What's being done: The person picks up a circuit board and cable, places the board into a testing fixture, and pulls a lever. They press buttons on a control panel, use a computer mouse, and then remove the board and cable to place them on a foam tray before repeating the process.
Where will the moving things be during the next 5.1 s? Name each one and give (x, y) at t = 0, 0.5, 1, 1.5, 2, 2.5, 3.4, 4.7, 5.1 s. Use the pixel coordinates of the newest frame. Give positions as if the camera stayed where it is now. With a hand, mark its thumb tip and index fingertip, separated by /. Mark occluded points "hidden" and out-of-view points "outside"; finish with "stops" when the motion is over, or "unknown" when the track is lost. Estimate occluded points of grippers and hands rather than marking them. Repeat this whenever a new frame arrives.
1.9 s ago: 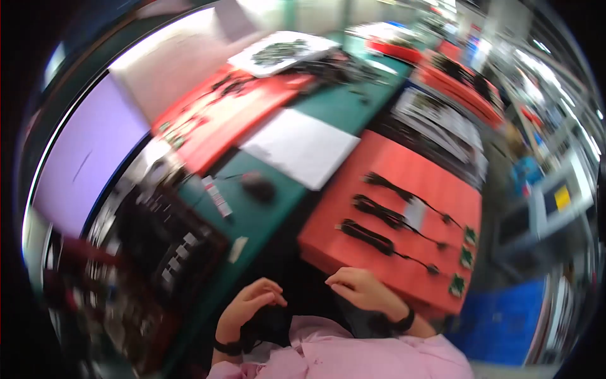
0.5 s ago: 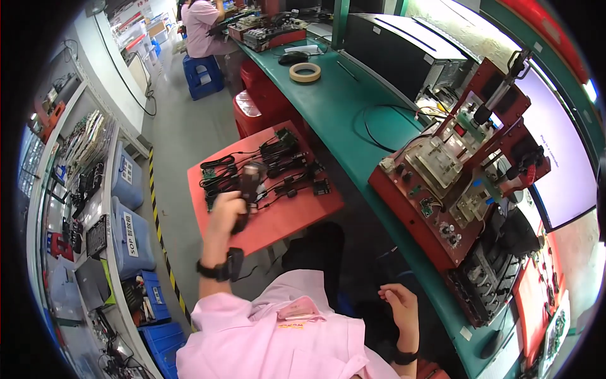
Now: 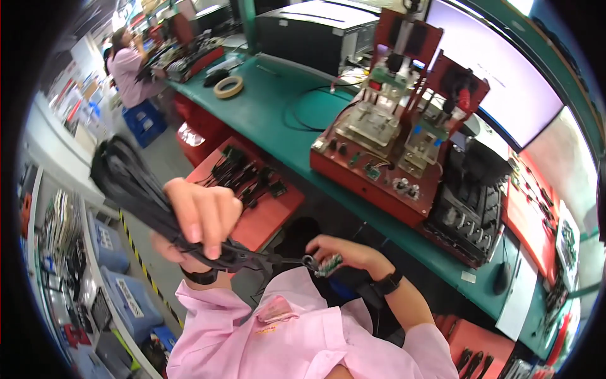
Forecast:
coiled black cable with green circuit board: (156, 208) (167, 191) (233, 175) (236, 180) (245, 182) (266, 187) (298, 183) (296, 173) (292, 188)
red-handled clamp lever: (413, 5) (413, 5) (413, 5) (413, 5) (413, 5) outside (392, 33) (389, 24) (389, 24)
left hand: (168, 249)/(192, 245) (168, 209)/(193, 181) (227, 175)/(243, 169) (231, 180)/(245, 183) (237, 184)/(247, 169) (254, 176)/(262, 164) (302, 167)/(301, 160) (297, 147)/(294, 122) (327, 143)/(331, 134)
right hand: (319, 248)/(311, 251) (363, 247)/(365, 222) (371, 138)/(374, 117) (371, 136)/(371, 117) (374, 135)/(370, 119) outside (393, 39)/(380, 24) (344, 143)/(346, 137) (336, 150)/(341, 144)

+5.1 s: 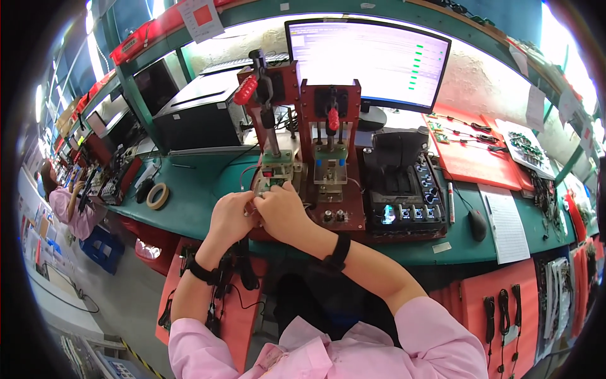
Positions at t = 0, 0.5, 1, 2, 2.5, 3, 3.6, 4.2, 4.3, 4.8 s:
coiled black cable with green circuit board: (245, 263) (244, 261) (243, 262) (242, 260) (243, 261) (246, 263) (248, 284) stops
left hand: (254, 212)/(253, 203) (256, 209)/(253, 205) (256, 208)/(252, 205) (256, 209)/(250, 203) (256, 209)/(255, 205) (254, 210)/(252, 207) (284, 251)/(276, 229) (283, 249)/(269, 231) stops
right hand: (264, 214)/(265, 207) (264, 212)/(260, 198) (263, 215)/(256, 200) (263, 216)/(258, 205) (264, 215)/(257, 201) (263, 214)/(262, 207) (284, 213)/(277, 206) (289, 230)/(282, 221) (290, 235)/(283, 225) (297, 231)/(288, 222)

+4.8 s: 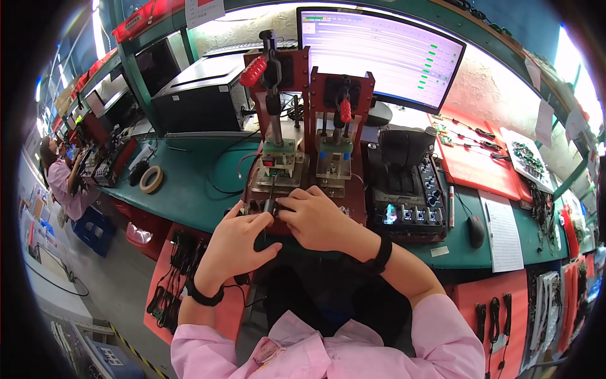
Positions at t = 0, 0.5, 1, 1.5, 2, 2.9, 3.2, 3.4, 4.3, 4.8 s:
coiled black cable with green circuit board: (241, 278) (241, 278) (241, 278) (241, 278) (241, 278) (241, 278) (241, 278) (241, 278) (242, 242) (244, 244)
left hand: (277, 246)/(268, 225) (276, 246)/(268, 226) (273, 247)/(268, 227) (274, 247)/(268, 228) (275, 247)/(268, 228) (280, 255)/(275, 230) (258, 256)/(251, 220) (220, 223)/(219, 210) (245, 193)/(246, 206) (246, 193)/(246, 205)
right hand: (295, 226)/(286, 216) (292, 218)/(291, 214) (296, 214)/(297, 210) (295, 216)/(292, 212) (309, 239)/(295, 219) (331, 223)/(322, 208) (336, 214)/(331, 207) (335, 211)/(330, 207) (350, 215)/(344, 211) (352, 213)/(347, 210)

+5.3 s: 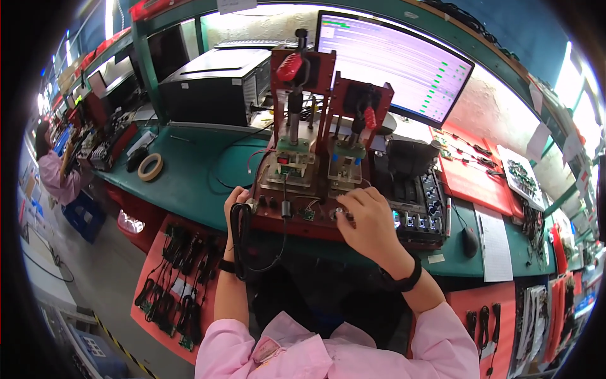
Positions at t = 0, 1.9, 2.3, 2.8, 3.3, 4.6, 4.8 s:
left hand: (246, 188)/(245, 200) (231, 193)/(235, 189) (234, 194)/(235, 192) (230, 192)/(232, 194) (236, 193)/(238, 197) stops
right hand: (345, 214)/(343, 202) (386, 217)/(381, 214) (387, 214)/(384, 211) (384, 217)/(382, 212) (409, 221)/(412, 220) (432, 213)/(434, 210) (431, 209)/(436, 208)

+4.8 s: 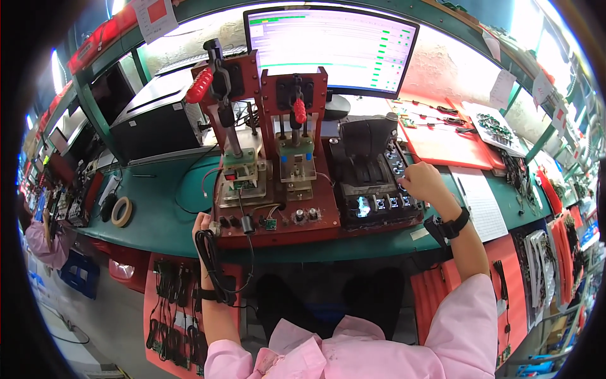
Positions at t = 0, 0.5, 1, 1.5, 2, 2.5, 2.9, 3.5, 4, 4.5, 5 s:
right hand: (403, 183)/(408, 182) (409, 181)/(403, 178) (408, 173)/(407, 170) (396, 171)/(396, 168) (393, 161)/(395, 162) (393, 152)/(392, 151) (399, 151)/(394, 150) (349, 148)/(354, 126) (345, 143)/(354, 119) (354, 158)/(361, 122) (332, 121)/(350, 131)

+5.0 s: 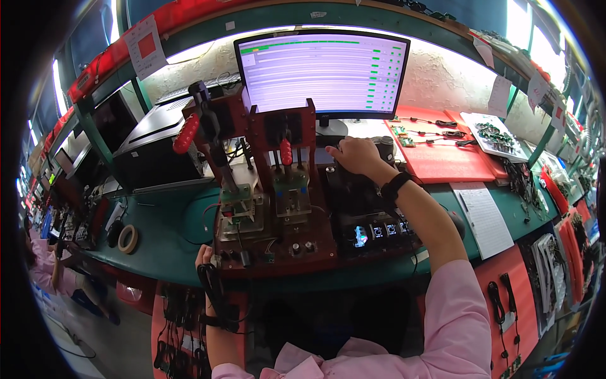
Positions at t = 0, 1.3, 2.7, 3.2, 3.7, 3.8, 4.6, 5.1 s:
left hand: (207, 250)/(207, 243) (209, 247)/(208, 240) (207, 245)/(208, 257) (207, 243)/(208, 255) (208, 248)/(211, 244) (207, 248)/(208, 243) (207, 246)/(207, 256) (207, 246)/(207, 259)
right hand: (328, 149)/(347, 157) (326, 154)/(337, 153) (325, 152)/(337, 151) (325, 155)/(338, 154) (434, 214)/(439, 202) (440, 220)/(445, 206) (449, 223)/(454, 211) (451, 223)/(456, 212)

